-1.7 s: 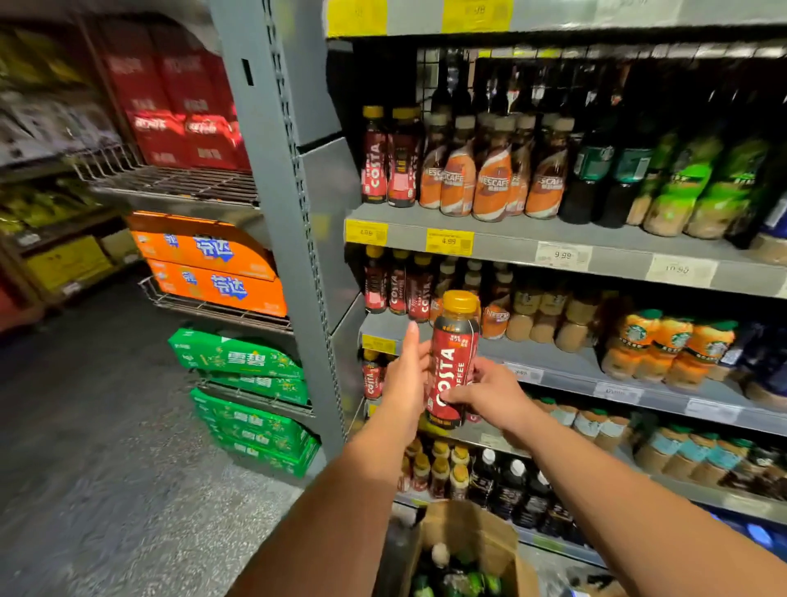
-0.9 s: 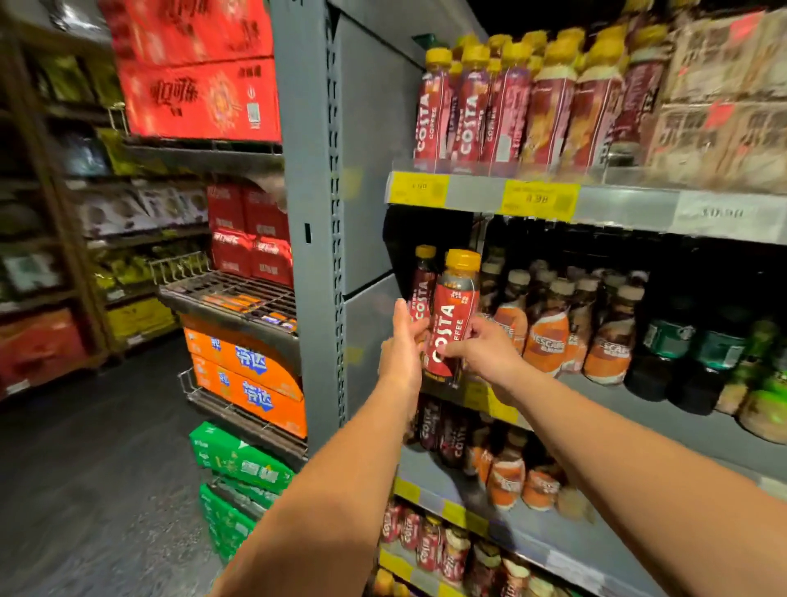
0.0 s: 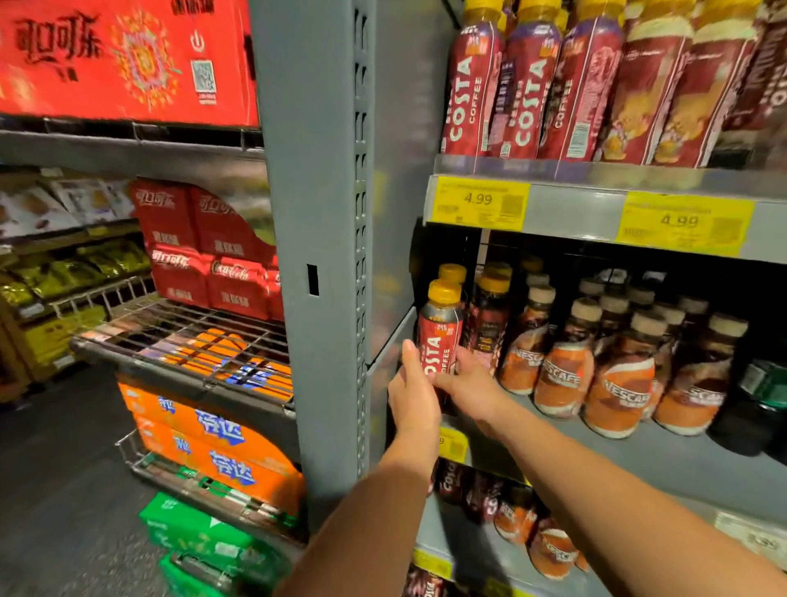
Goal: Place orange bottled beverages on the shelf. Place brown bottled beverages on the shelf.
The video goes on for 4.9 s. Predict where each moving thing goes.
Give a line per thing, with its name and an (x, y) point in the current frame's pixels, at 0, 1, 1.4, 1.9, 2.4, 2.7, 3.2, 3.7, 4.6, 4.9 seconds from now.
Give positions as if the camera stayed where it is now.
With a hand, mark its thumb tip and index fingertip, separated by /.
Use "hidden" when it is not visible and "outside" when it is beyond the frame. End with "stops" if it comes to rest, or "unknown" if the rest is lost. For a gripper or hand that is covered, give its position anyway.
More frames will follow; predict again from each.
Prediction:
left hand: (407, 343)/(431, 349) outside outside outside outside outside outside outside outside outside
right hand: (424, 378)/(425, 351) outside outside outside outside outside outside outside outside outside

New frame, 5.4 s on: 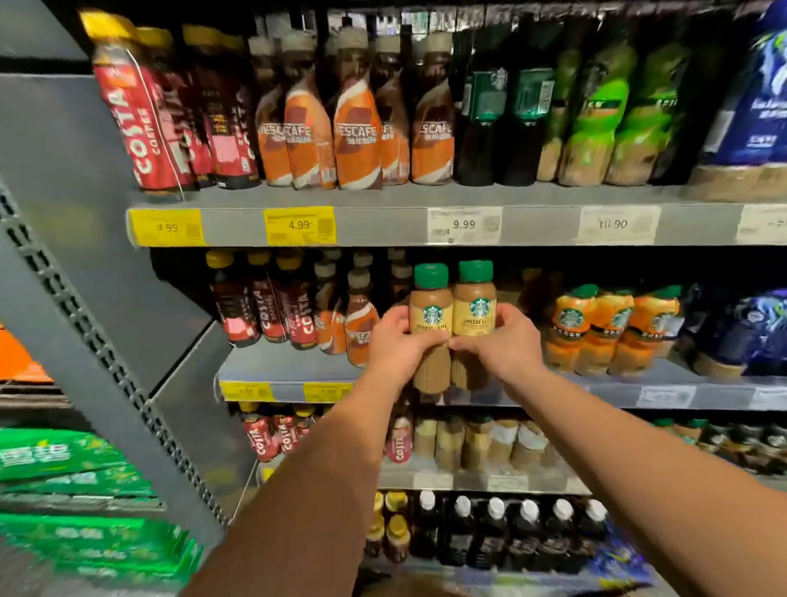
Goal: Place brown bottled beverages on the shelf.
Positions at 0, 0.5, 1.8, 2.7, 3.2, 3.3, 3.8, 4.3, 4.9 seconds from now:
left hand: (447, 338)/(425, 315) (444, 330)/(428, 311) outside outside outside outside outside outside outside
right hand: (446, 344)/(476, 316) (446, 339)/(471, 322) outside outside outside outside outside outside outside

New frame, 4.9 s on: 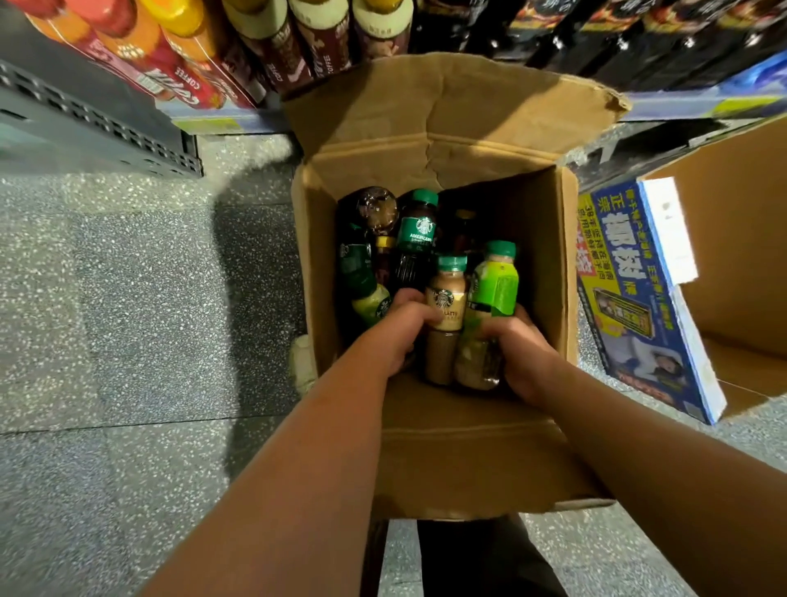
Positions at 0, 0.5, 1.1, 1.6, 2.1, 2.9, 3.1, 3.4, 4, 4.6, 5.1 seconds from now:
green Starbucks bottle: (488, 315) (521, 297) hidden hidden hidden hidden hidden hidden hidden hidden hidden
left hand: (441, 317)/(432, 297) (474, 306)/(481, 295) unknown
right hand: (471, 336)/(477, 302) (496, 338)/(488, 295) unknown

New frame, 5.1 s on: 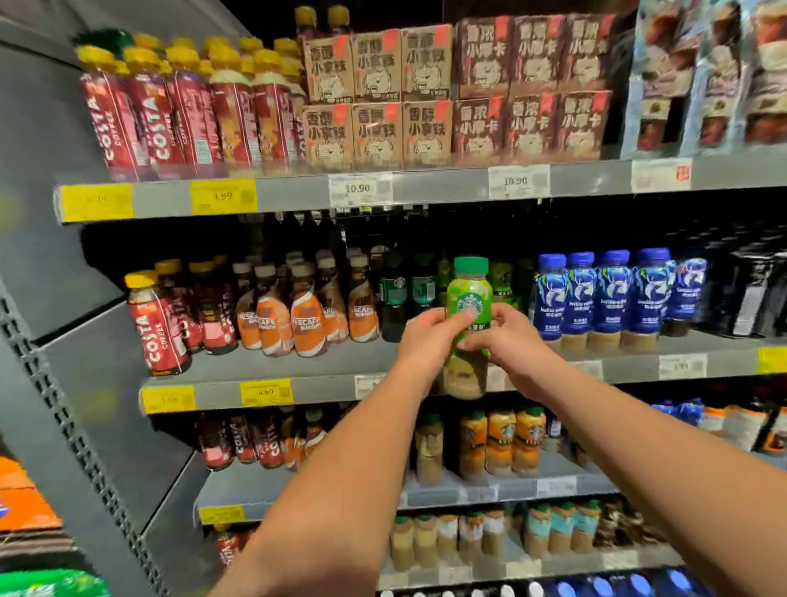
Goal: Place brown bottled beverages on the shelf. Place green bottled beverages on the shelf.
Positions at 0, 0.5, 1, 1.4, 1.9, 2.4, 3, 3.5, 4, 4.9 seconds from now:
green Starbucks bottle: (467, 326) (474, 307) (484, 314) (497, 313) (511, 310) stops
left hand: (477, 315)/(475, 319) (498, 298)/(485, 293) (472, 293)/(479, 299) (470, 292)/(488, 305) (494, 292)/(511, 315) (447, 361)/(437, 365) (346, 506)/(337, 500) outside outside outside
right hand: (459, 348)/(467, 314) (480, 319)/(478, 290) (491, 323)/(495, 303) (527, 303)/(500, 309) (539, 305)/(508, 315) (478, 363)/(491, 371) (401, 499)/(414, 488) outside outside outside

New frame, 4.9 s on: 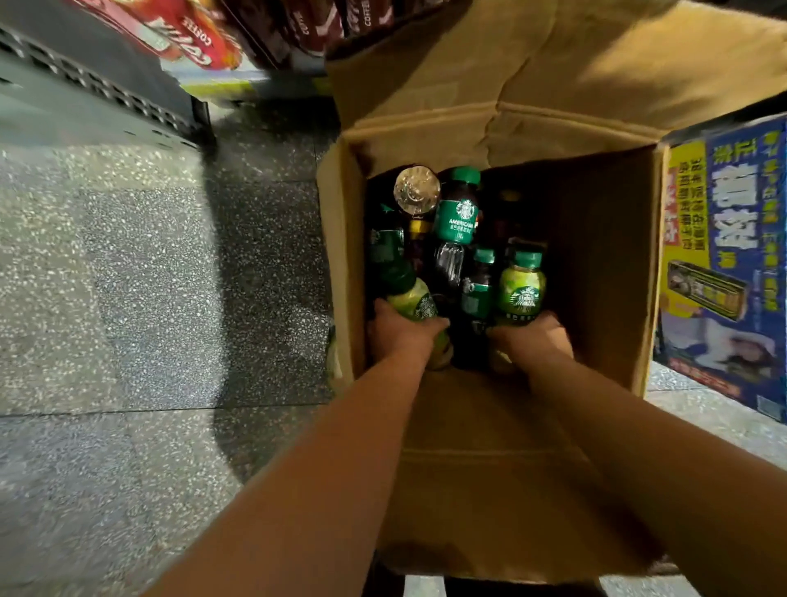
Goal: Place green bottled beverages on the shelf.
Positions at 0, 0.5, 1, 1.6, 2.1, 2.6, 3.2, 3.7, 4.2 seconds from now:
green Starbucks bottle: (416, 314) (455, 300) hidden hidden hidden hidden hidden hidden hidden
green Starbucks bottle: (518, 308) (556, 298) hidden hidden hidden hidden hidden hidden hidden
left hand: (446, 315)/(393, 302) (492, 322)/(442, 270) unknown
right hand: (488, 327)/(532, 322) (522, 323)/(552, 302) unknown

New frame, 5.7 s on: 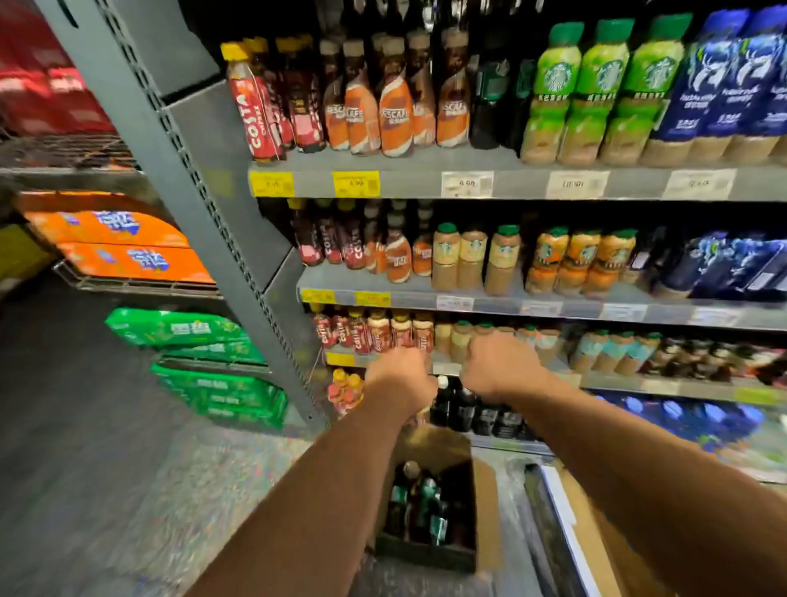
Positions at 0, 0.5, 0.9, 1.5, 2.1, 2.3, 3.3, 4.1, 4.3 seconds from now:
dark Starbucks Americano bottle: (428, 495) (428, 495) (428, 495) (429, 490) (424, 487) (418, 475) (404, 401) (394, 212) (416, 153)
dark Starbucks Americano bottle: (438, 527) (438, 527) (438, 527) (443, 533) (439, 501) (437, 483) (435, 414) (454, 211) (472, 154)
left hand: (429, 372)/(423, 372) (407, 457)/(403, 460) (420, 475)/(417, 479) (430, 507)/(420, 502) (426, 499)/(416, 493) (421, 487)/(416, 478) (421, 413)/(420, 399) (421, 218)/(407, 204) (440, 151)/(425, 142)
right hand: (472, 368)/(476, 364) (445, 447)/(445, 450) (448, 486)/(455, 489) (428, 541)/(439, 548) (422, 502)/(439, 503) (417, 487)/(428, 480) (408, 437)/(412, 406) (415, 234)/(441, 189) (436, 177)/(461, 132)

